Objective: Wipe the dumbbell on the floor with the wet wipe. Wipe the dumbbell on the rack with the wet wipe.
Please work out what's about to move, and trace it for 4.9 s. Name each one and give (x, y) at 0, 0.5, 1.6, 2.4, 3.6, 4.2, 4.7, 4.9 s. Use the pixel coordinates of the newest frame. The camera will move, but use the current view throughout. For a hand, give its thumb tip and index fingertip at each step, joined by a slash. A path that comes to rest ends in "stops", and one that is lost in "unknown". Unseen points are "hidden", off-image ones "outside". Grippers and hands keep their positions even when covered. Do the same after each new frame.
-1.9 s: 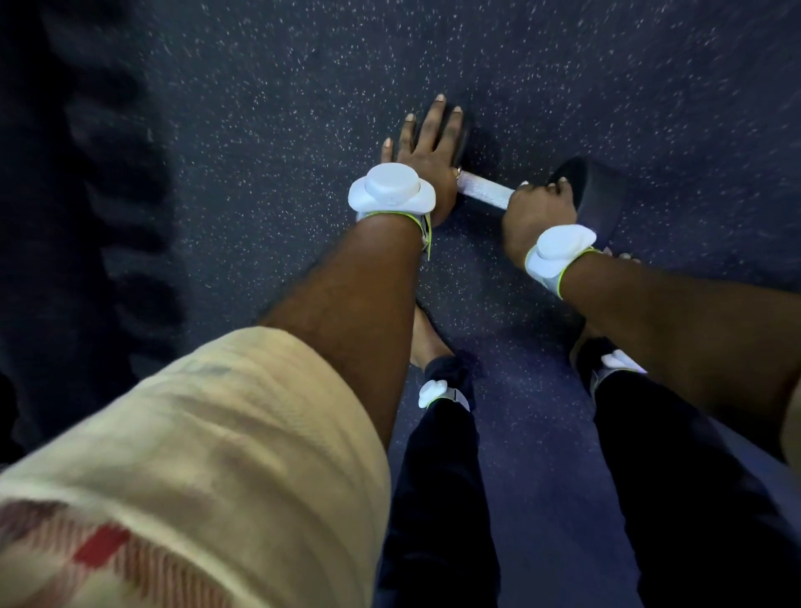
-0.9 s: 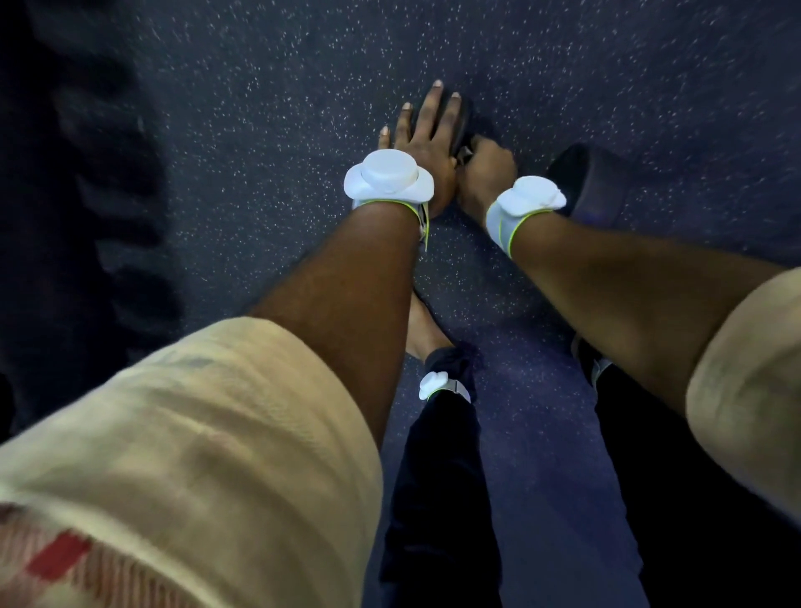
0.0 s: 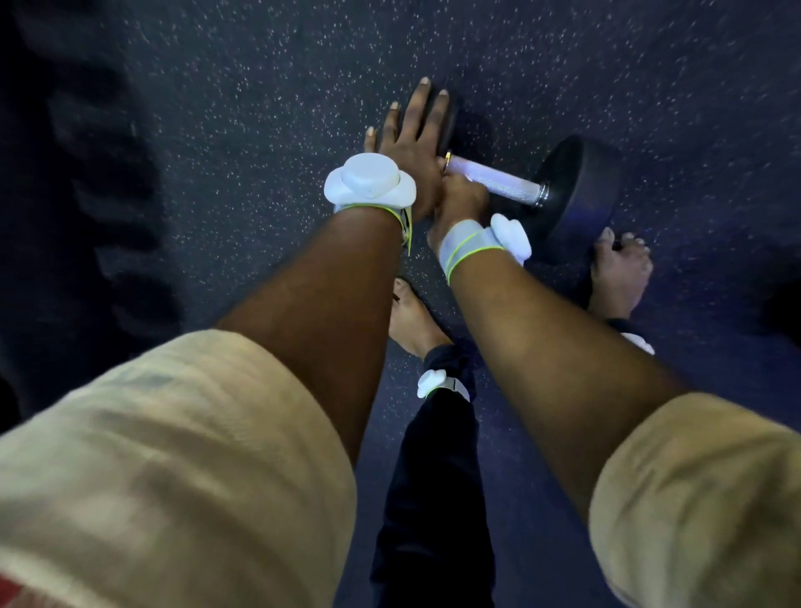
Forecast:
white wet wipe: (490, 184) (507, 202) (500, 212) hidden hidden hidden hidden hidden
left hand: (435, 159)/(439, 90) (429, 165)/(437, 96) (446, 180)/(424, 134) unknown
right hand: (442, 179)/(436, 178) (520, 202)/(519, 212) (497, 215)/(505, 211) unknown

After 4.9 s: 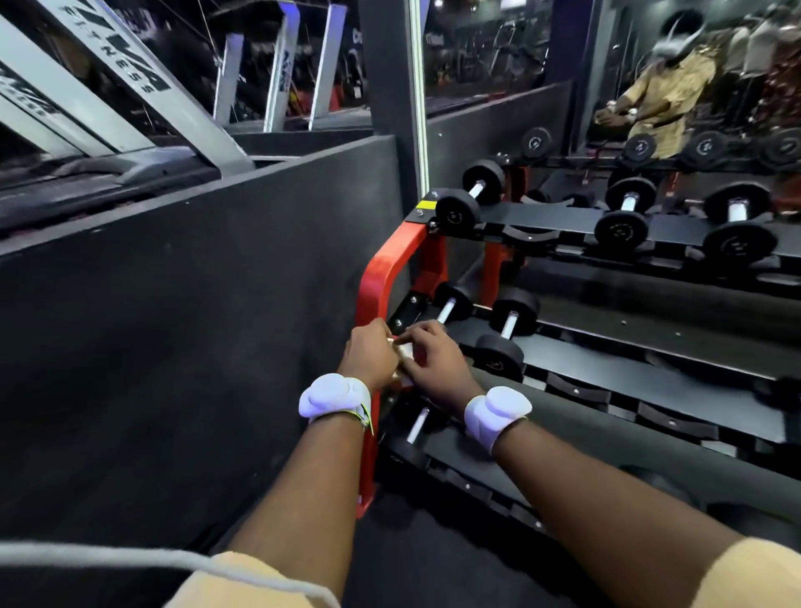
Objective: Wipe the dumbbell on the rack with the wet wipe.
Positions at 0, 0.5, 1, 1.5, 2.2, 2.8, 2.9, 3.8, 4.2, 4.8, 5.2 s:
white wet wipe: (404, 352) (399, 329) (381, 316) (402, 356) (404, 421) (404, 429) hidden hidden hidden hidden hidden
left hand: (389, 351)/(393, 345) (391, 310)/(396, 309) (372, 304)/(379, 302) (393, 354)/(396, 356) (413, 447)/(388, 425) stops
right hand: (398, 358)/(397, 347) (388, 343)/(393, 307) (380, 322)/(379, 303) (406, 354)/(398, 352) (404, 420)/(406, 421) (406, 430)/(409, 436) stops

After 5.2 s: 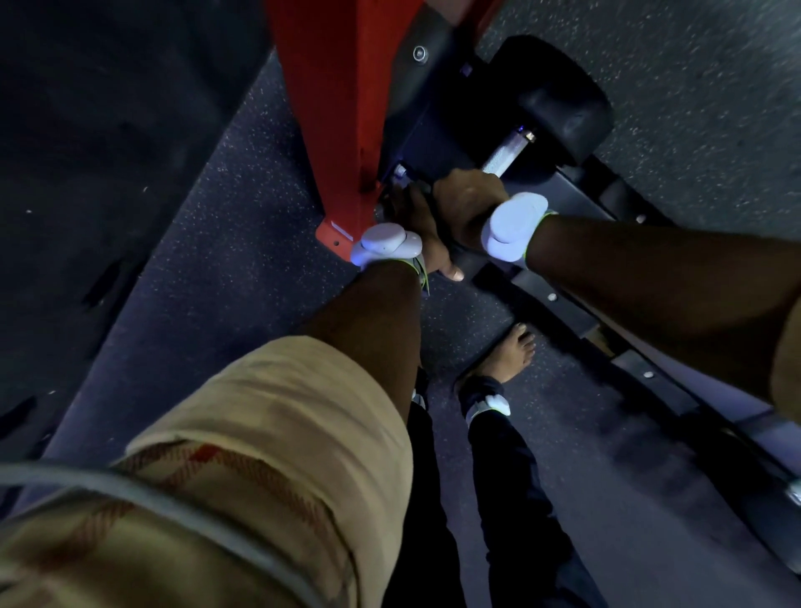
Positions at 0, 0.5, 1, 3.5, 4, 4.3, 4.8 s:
white wet wipe: hidden (454, 197) (454, 198) (485, 199) (498, 190) (487, 202) (470, 220)
right hand: (442, 196)/(448, 206) (458, 217)/(460, 217) (459, 219)/(456, 216) (488, 196)/(486, 201) (494, 186)/(495, 198) unknown

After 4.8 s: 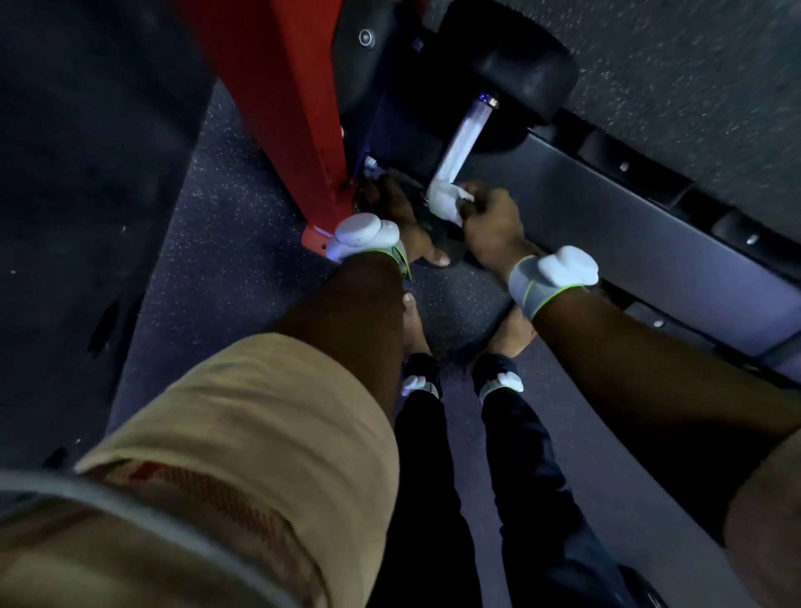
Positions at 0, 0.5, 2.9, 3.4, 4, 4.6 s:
white wet wipe: (447, 202) (424, 192) hidden hidden (511, 188) outside
left hand: (452, 263)/(378, 175) (447, 267)/(429, 220) unknown
right hand: (465, 202)/(451, 196) (445, 192)/(443, 192) unknown

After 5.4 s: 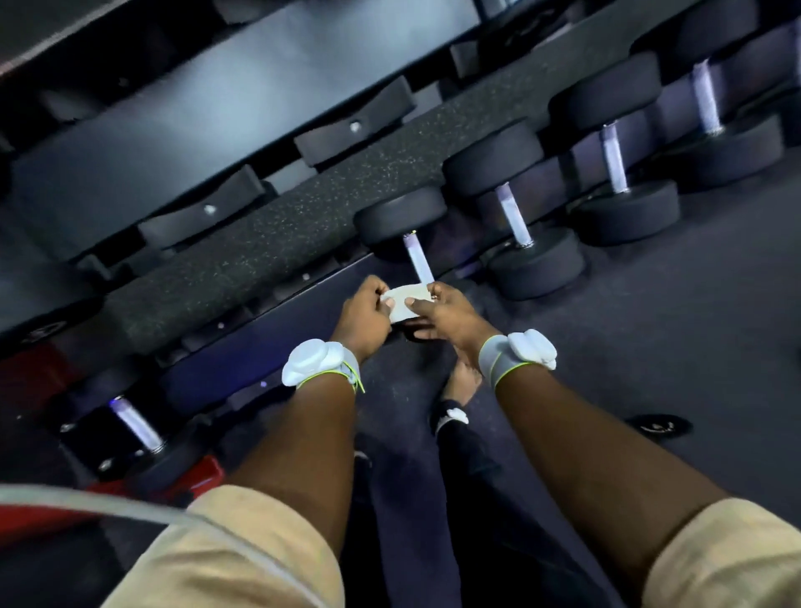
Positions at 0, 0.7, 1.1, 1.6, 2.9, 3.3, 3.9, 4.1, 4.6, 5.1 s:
white wet wipe: (408, 302) (432, 274) (434, 284) (440, 268) (435, 280) (436, 283) (433, 284) (440, 286) (425, 298) (422, 302)
left hand: (387, 302)/(387, 302) (451, 326)/(400, 290) (455, 324)/(402, 301) (457, 325)/(409, 302) (456, 325)/(412, 298) (455, 326)/(409, 297) (454, 325)/(406, 298) (457, 324)/(404, 301) (465, 318)/(405, 306) (466, 316)/(410, 305)
right hand: (404, 304)/(408, 300) (431, 279)/(438, 283) (431, 287)/(441, 285) (445, 268)/(457, 266) (435, 283)/(437, 284) (438, 282)/(439, 285) (438, 287)/(439, 287) (450, 286)/(437, 285) (431, 299)/(429, 299) (433, 291)/(439, 293)

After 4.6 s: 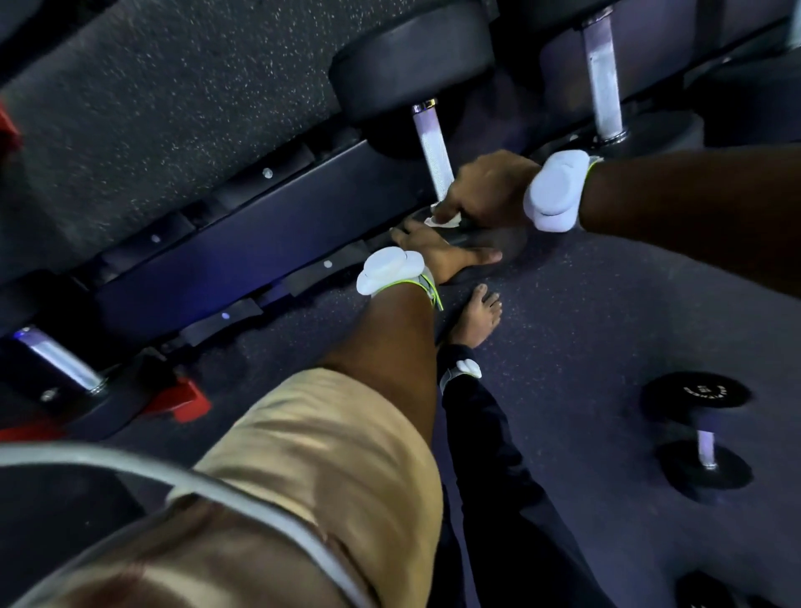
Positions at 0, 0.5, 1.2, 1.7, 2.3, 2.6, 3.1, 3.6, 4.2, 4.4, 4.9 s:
white wet wipe: (442, 218) (436, 223) (484, 183) (452, 185) (452, 184) (454, 173) (450, 174) (456, 171) (424, 170) (432, 174) (440, 201)
left hand: (500, 255)/(410, 227) (503, 253)/(417, 226) (499, 256)/(410, 226) (474, 254)/(425, 223) (501, 256)/(414, 227) stops
right hand: (450, 221)/(447, 220) (454, 208)/(463, 211) (491, 188)/(508, 181) (446, 201)/(461, 199) (452, 176)/(462, 189) (447, 174)/(449, 183) (460, 166)/(463, 173) (455, 171)/(461, 180) (445, 190)/(424, 166) (456, 205)/(449, 206) (451, 196)/(450, 200)

